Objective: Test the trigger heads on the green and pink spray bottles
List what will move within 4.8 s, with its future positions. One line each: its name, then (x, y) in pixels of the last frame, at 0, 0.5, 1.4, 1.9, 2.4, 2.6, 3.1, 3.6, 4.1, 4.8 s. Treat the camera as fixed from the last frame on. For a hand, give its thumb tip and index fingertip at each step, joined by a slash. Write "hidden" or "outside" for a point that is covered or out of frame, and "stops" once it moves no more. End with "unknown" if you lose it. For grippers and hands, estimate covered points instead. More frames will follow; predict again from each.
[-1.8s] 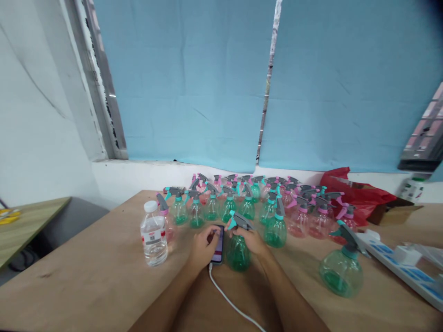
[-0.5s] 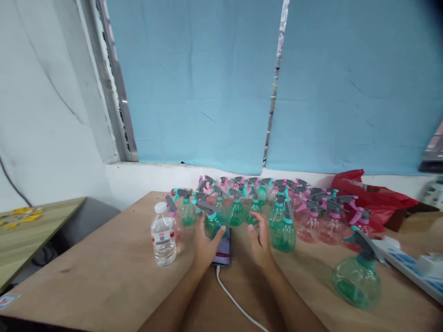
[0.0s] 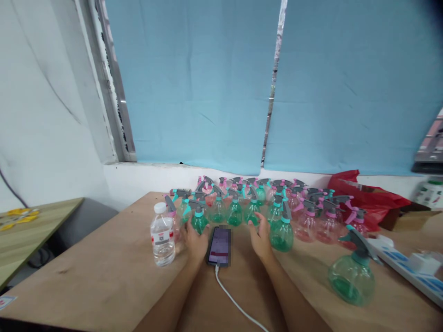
green spray bottle: (253, 210) (253, 211) (254, 212) (250, 223) (250, 238) (246, 245) (245, 257) stops
right hand: (251, 222)/(255, 213) (252, 220)/(263, 212) (248, 220)/(260, 211) (241, 228)/(255, 214) (247, 230)/(244, 214) (241, 227)/(240, 218) (235, 240)/(234, 239) (232, 237)/(230, 234) (235, 238)/(231, 233) (236, 238)/(230, 232)

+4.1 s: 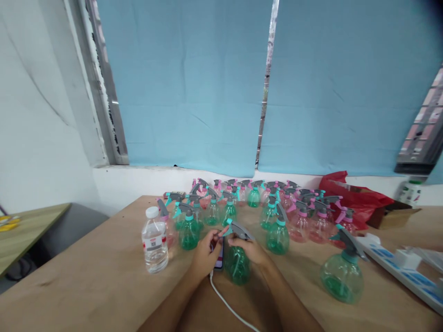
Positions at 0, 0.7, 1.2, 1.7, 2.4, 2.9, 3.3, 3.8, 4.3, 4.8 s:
green spray bottle: (238, 261) (238, 260) (237, 261) (237, 260) (248, 234) (248, 222) (249, 216) (252, 216) (251, 212) (252, 211)
right hand: (229, 242)/(225, 237) (230, 242)/(225, 235) (230, 243)/(228, 240) (231, 240)/(227, 235) (243, 222)/(253, 215) (240, 224)/(256, 217) (247, 231)/(259, 220) (245, 233)/(247, 223) (244, 231)/(245, 221) (230, 221)/(239, 210)

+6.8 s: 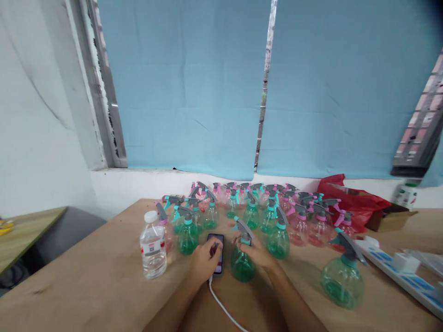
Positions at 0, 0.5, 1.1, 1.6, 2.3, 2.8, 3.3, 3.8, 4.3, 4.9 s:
green spray bottle: (243, 259) (244, 267) (241, 271) (241, 271) (242, 271) (242, 271) (240, 257) (240, 234) (239, 225) (238, 220)
right hand: (238, 246)/(234, 226) (233, 248)/(230, 245) (231, 252)/(229, 251) (234, 254)/(227, 250) (234, 255)/(229, 254) (234, 255)/(229, 254) (233, 236)/(232, 229) (231, 233)/(243, 222) (234, 226)/(245, 220) (234, 226)/(244, 216)

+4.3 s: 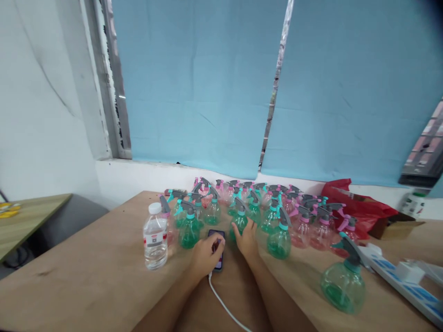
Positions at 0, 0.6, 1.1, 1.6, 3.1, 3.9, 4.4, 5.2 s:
green spray bottle: (240, 222) (239, 217) (239, 210) stops
pale green spray bottle: (213, 211) (213, 211) (213, 211) (210, 213) (237, 243) (239, 257) stops
right hand: (235, 223)/(246, 218) (235, 223)/(246, 214) (219, 212)/(212, 204) (210, 208)/(208, 200) (239, 224)/(243, 215) (235, 241)/(231, 239) (233, 238)/(228, 232) (238, 236)/(236, 233)

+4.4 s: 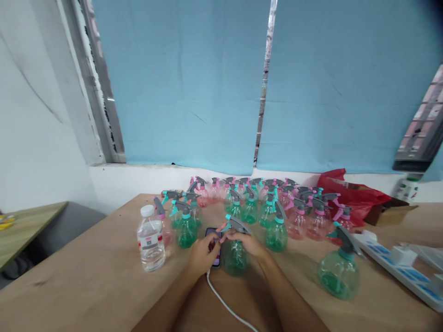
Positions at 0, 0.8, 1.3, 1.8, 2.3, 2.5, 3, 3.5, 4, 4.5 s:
pale green spray bottle: (235, 254) (236, 253) (235, 253) (236, 254) (235, 253) (236, 253) (236, 242) (234, 230) (238, 225) (225, 224)
left hand: (218, 242)/(220, 245) (219, 241)/(221, 245) (219, 242)/(221, 245) (219, 241)/(221, 246) (219, 242)/(221, 246) (219, 243)/(221, 246) (219, 242)/(221, 246) (219, 241)/(221, 245) (220, 242)/(223, 231) (224, 237)/(215, 214)
right hand: (227, 236)/(222, 230) (233, 234)/(230, 231) (231, 238)/(222, 228) (231, 238)/(227, 236) (231, 235)/(226, 230) (232, 236)/(229, 232) (232, 225)/(232, 218) (225, 230)/(239, 220) (232, 226)/(242, 215) (225, 231)/(232, 214)

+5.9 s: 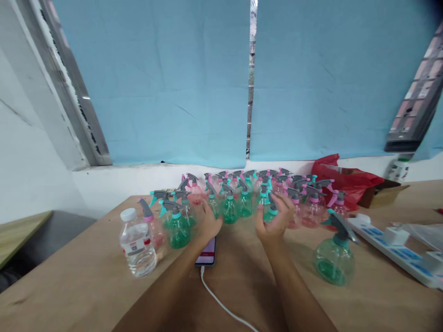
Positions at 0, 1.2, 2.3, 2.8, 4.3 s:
green spray bottle: (271, 220) (230, 251) (232, 249) (232, 250) (241, 236)
left hand: (221, 216)/(204, 199) (206, 229)/(209, 223) (205, 230)/(207, 238) (206, 232)/(208, 239) (207, 234)/(209, 241)
right hand: (261, 207)/(271, 196) (220, 232)/(211, 228) (223, 230)/(216, 225) (224, 229)/(218, 225) (234, 217)/(235, 209)

